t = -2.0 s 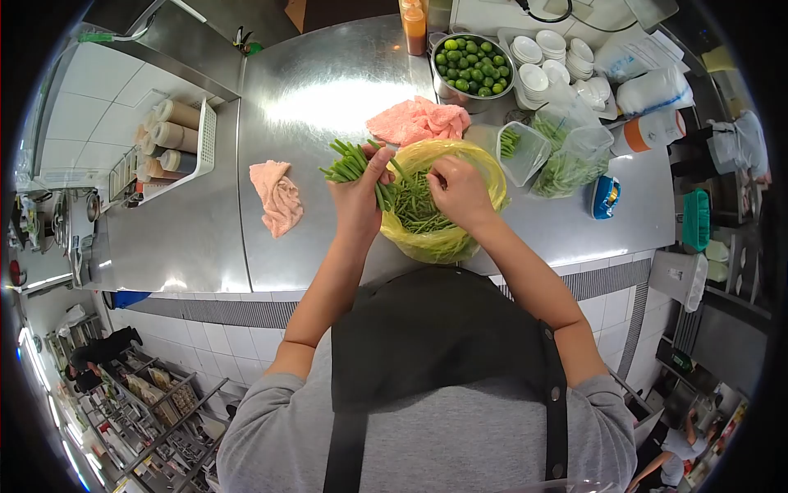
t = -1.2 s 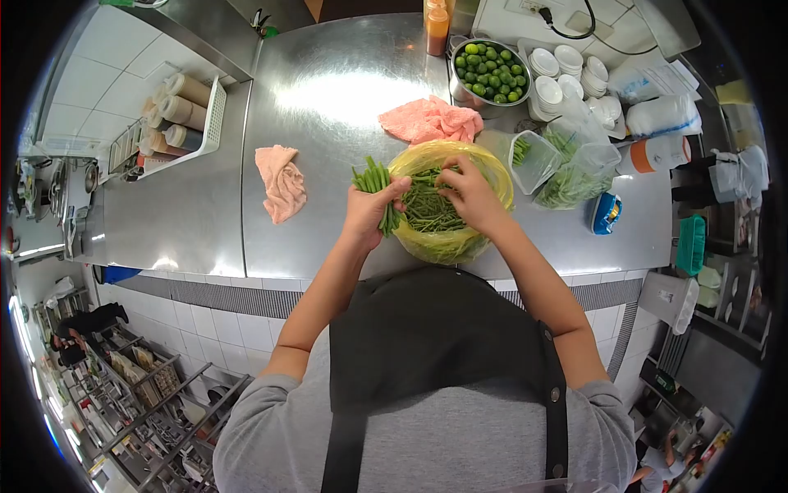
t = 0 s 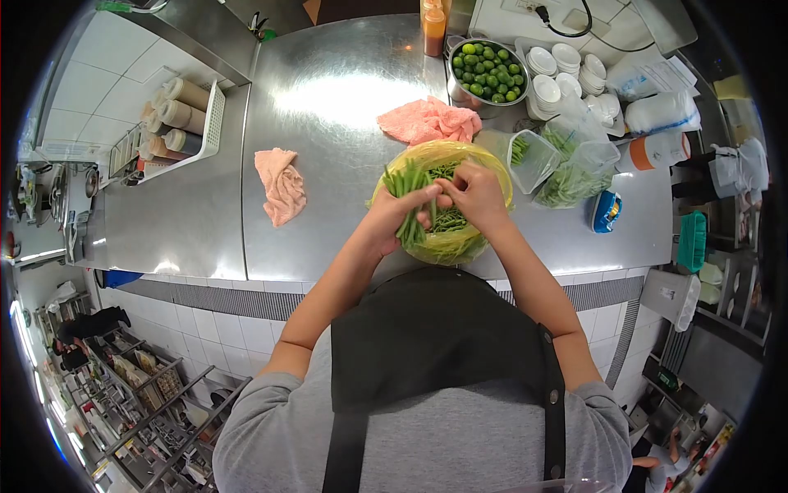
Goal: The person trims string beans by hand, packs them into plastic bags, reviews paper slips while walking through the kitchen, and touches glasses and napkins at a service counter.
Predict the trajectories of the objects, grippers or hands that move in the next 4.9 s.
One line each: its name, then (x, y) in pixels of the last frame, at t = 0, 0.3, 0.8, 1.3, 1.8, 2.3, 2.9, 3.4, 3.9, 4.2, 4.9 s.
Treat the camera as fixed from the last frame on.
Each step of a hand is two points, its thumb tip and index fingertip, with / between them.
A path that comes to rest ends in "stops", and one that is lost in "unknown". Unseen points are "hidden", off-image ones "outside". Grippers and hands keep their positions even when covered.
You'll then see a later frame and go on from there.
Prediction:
bunch of green string beans: (410, 197) (389, 183) (377, 182) (389, 189) (408, 190) (408, 192) (378, 170) (371, 176) (396, 192) (397, 190) (408, 188)
left hand: (438, 192)/(438, 182) (395, 160)/(405, 160) (385, 158)/(390, 160) (416, 175)/(410, 180) (438, 189)/(433, 183) (436, 197)/(428, 192) (401, 153)/(398, 152) (382, 155)/(386, 155) (419, 198)/(415, 189) (424, 195)/(422, 183) (434, 190)/(431, 185)
right hand: (448, 177)/(454, 179) (433, 201)/(428, 202) (432, 201)/(437, 202) (455, 224)/(457, 216) (438, 217)/(445, 212) (438, 180)/(446, 183) (436, 195)/(434, 191) (452, 188)/(442, 186) (445, 209)/(444, 203) (449, 200)/(444, 190) (451, 186)/(452, 179)

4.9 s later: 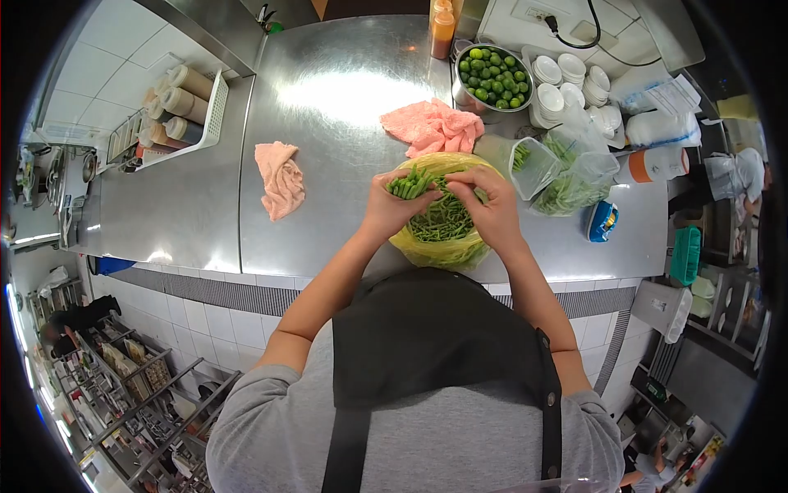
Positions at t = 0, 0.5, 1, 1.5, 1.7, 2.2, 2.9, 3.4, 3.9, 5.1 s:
bunch of green string beans: (410, 189) (395, 184) (367, 166) (367, 178) (365, 184) (398, 185) (401, 194) (407, 197) (391, 188) (380, 180)
left hand: (436, 192)/(433, 186) (427, 186)/(421, 180) (390, 153)/(384, 148) (377, 152)/(379, 161) (382, 163)/(378, 170) (426, 179)/(419, 175) (432, 195)/(423, 186) (435, 208)/(427, 197) (407, 176)/(409, 178) (407, 173)/(400, 168)
right hand: (454, 189)/(455, 182) (444, 203)/(442, 191) (427, 206)/(427, 201) (431, 206)/(430, 201) (443, 202)/(445, 199) (446, 196)/(446, 198) (438, 205)/(445, 207) (440, 186)/(439, 188) (441, 203)/(444, 201) (448, 201)/(435, 200)

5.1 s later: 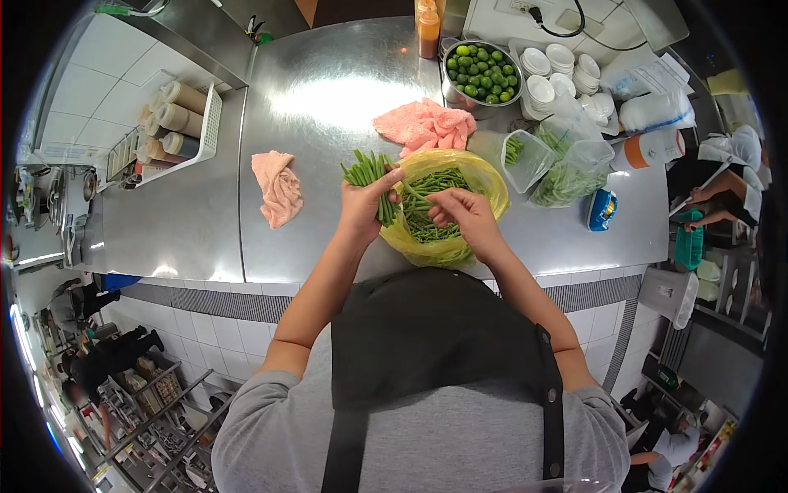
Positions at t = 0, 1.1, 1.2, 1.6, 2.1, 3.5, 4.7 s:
bunch of green string beans: (373, 182) (377, 189) (373, 188) (374, 196) (406, 187) (397, 193) (372, 178)
left hand: (399, 173)/(393, 169) (400, 180)/(395, 179) (384, 169)/(390, 172) (395, 182)/(391, 183) (435, 196)/(431, 185) (425, 203)/(418, 195) (391, 159)/(390, 157)
right hand: (441, 198)/(429, 198) (444, 188)/(448, 188) (446, 186)/(448, 186) (423, 190)/(419, 184) (440, 185)/(439, 176) (446, 181)/(457, 183) (417, 196)/(422, 192)

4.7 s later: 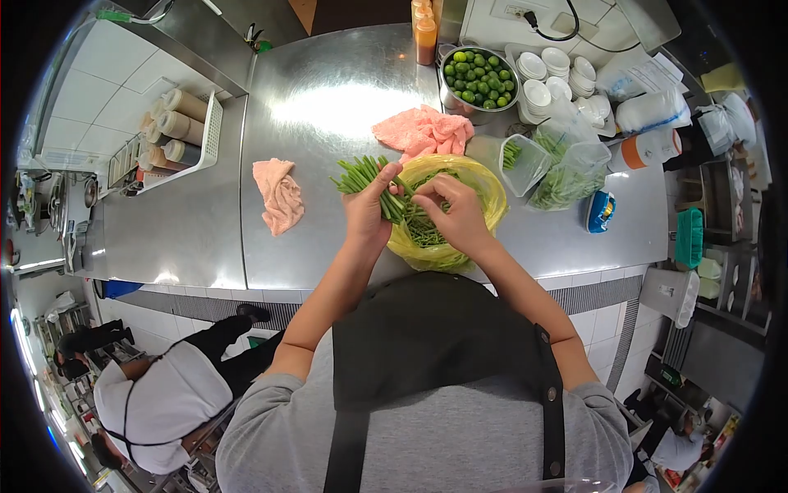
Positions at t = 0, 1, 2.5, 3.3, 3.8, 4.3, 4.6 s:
bunch of green string beans: (373, 185) (370, 198) (367, 189) (377, 200) (407, 197) (417, 201) (404, 193)
left hand: (391, 166)/(390, 164) (391, 187)/(387, 182) (383, 172)/(377, 166) (401, 196)/(397, 186) (432, 209)/(428, 195) (440, 212)/(434, 201) (435, 201)/(428, 189)
right hand: (417, 202)/(422, 198) (422, 206)/(425, 196) (411, 235)/(414, 227) (433, 217)/(435, 209) (453, 203)/(451, 198) (452, 190)/(454, 194) (453, 194)/(448, 188)

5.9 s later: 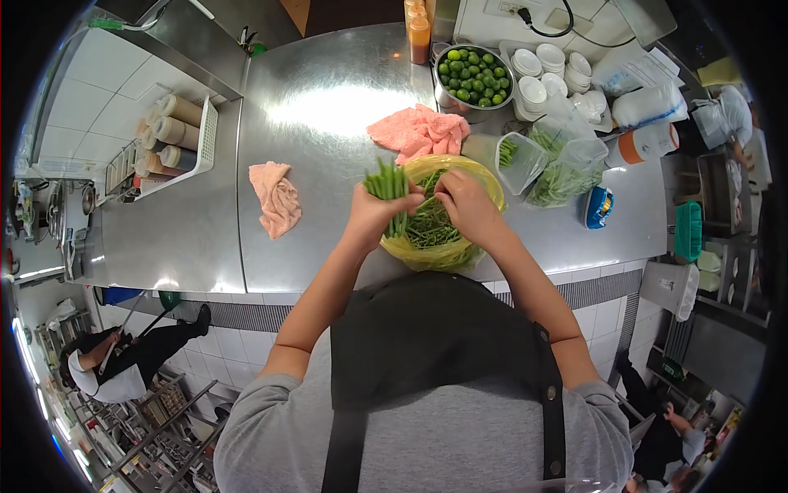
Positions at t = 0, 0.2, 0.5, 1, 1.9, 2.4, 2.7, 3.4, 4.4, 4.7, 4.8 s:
bunch of green string beans: (390, 192) (406, 193) (394, 183) (366, 182) (394, 250) (410, 188) (410, 188) (372, 184) (375, 194) (394, 195) (400, 194)
left hand: (421, 198)/(414, 188) (431, 203)/(425, 188) (426, 182)/(416, 174) (371, 160)/(377, 159) (414, 256)/(412, 242) (436, 203)/(430, 191) (437, 202)/(429, 191) (402, 179)/(392, 173) (397, 187)/(388, 169) (419, 209)/(414, 194) (425, 212)/(421, 197)
right hand: (441, 196)/(444, 192) (439, 192)/(440, 188) (449, 173)/(447, 173) (427, 208)/(424, 207) (427, 216)/(429, 209) (445, 195)/(441, 188) (448, 191)/(446, 188) (425, 218)/(426, 213) (441, 178)/(434, 172) (433, 208)/(429, 201) (432, 205)/(430, 197)

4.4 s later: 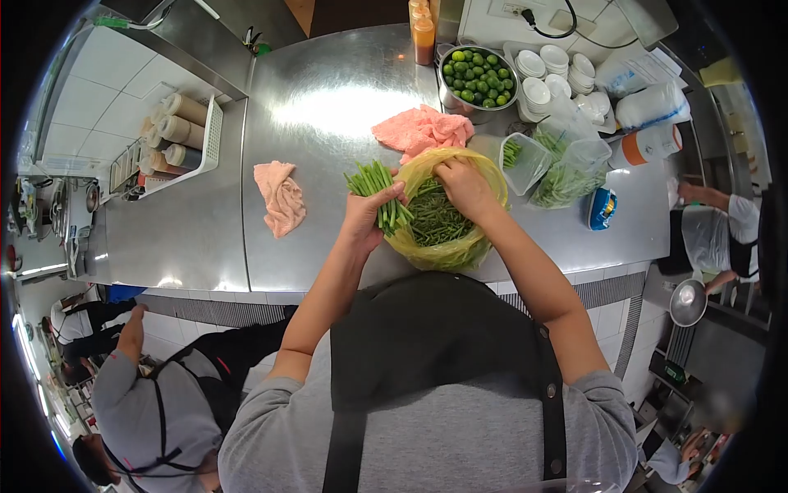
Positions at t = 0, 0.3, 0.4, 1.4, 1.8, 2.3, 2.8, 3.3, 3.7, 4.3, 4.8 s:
bunch of green string beans: (379, 194) (399, 195) (404, 193) (375, 189) (370, 181) (402, 215) (443, 253) (600, 187) (619, 185) (636, 202) (555, 137)
tall clear plastic container with beans: (513, 160) (513, 160) (513, 160) (513, 160) (513, 160) (513, 160) (513, 160) (513, 160) (504, 160) (561, 121) (526, 153)
left hand: (401, 186)/(392, 169) (423, 208)/(418, 194) (430, 212)/(425, 197) (399, 183)/(390, 175) (393, 173)/(384, 167) (420, 216)/(419, 201) (447, 287)/(452, 252) (527, 173)/(527, 153) (489, 166)/(506, 140) (560, 113)/(574, 93) (518, 157)/(528, 131)
right hand: (446, 178)/(438, 172) (437, 207)/(433, 200) (436, 205)/(434, 196) (439, 199)/(440, 196) (424, 204)/(423, 206) (442, 208)/(432, 211) (421, 267)/(409, 251) (594, 168)/(600, 165) (604, 160)/(614, 161) (629, 181)/(638, 182) (533, 135)/(543, 131)

